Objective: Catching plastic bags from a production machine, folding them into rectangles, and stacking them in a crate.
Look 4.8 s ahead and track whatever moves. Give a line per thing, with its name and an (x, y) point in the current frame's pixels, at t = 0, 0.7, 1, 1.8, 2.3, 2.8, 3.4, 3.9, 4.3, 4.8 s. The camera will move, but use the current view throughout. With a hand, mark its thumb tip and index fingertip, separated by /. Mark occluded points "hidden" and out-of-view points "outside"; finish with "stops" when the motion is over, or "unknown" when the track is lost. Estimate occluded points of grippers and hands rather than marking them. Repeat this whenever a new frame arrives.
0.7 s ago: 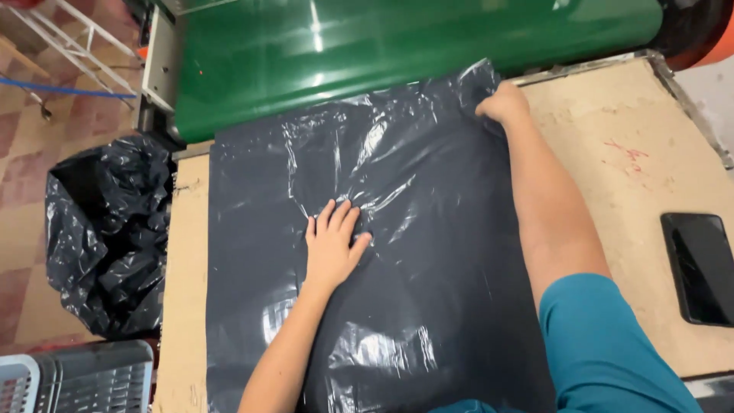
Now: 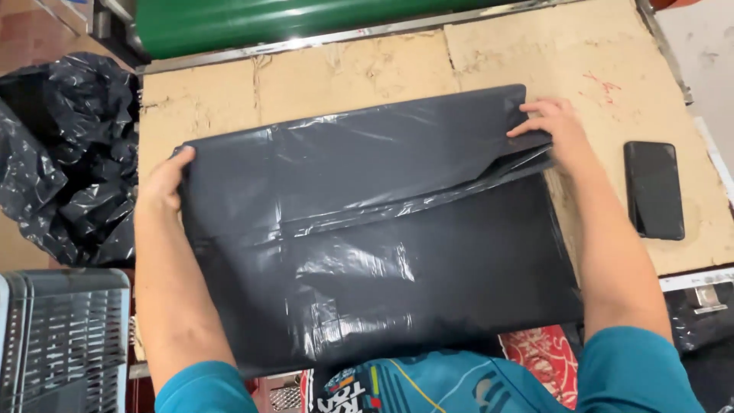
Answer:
black plastic bag: (373, 235) (381, 248) (359, 184) (359, 211) (364, 214) (363, 210) (358, 286) (411, 217) (417, 226) (386, 217)
left hand: (189, 145)/(186, 151) (230, 163)/(224, 147) (152, 121)/(143, 118) (209, 298)/(198, 276) (367, 206)/(355, 169) (220, 274)/(183, 240) (331, 300)/(334, 295) (318, 231)/(316, 238) (357, 210)/(338, 208) (352, 179)/(341, 169)
right hand: (530, 128)/(511, 135) (478, 117)/(475, 100) (516, 64)/(521, 59) (514, 244)/(492, 221) (343, 191)/(358, 157) (489, 165)/(529, 141) (346, 341)/(344, 324) (417, 305)/(410, 282) (438, 300)/(437, 284) (433, 263)/(432, 247)

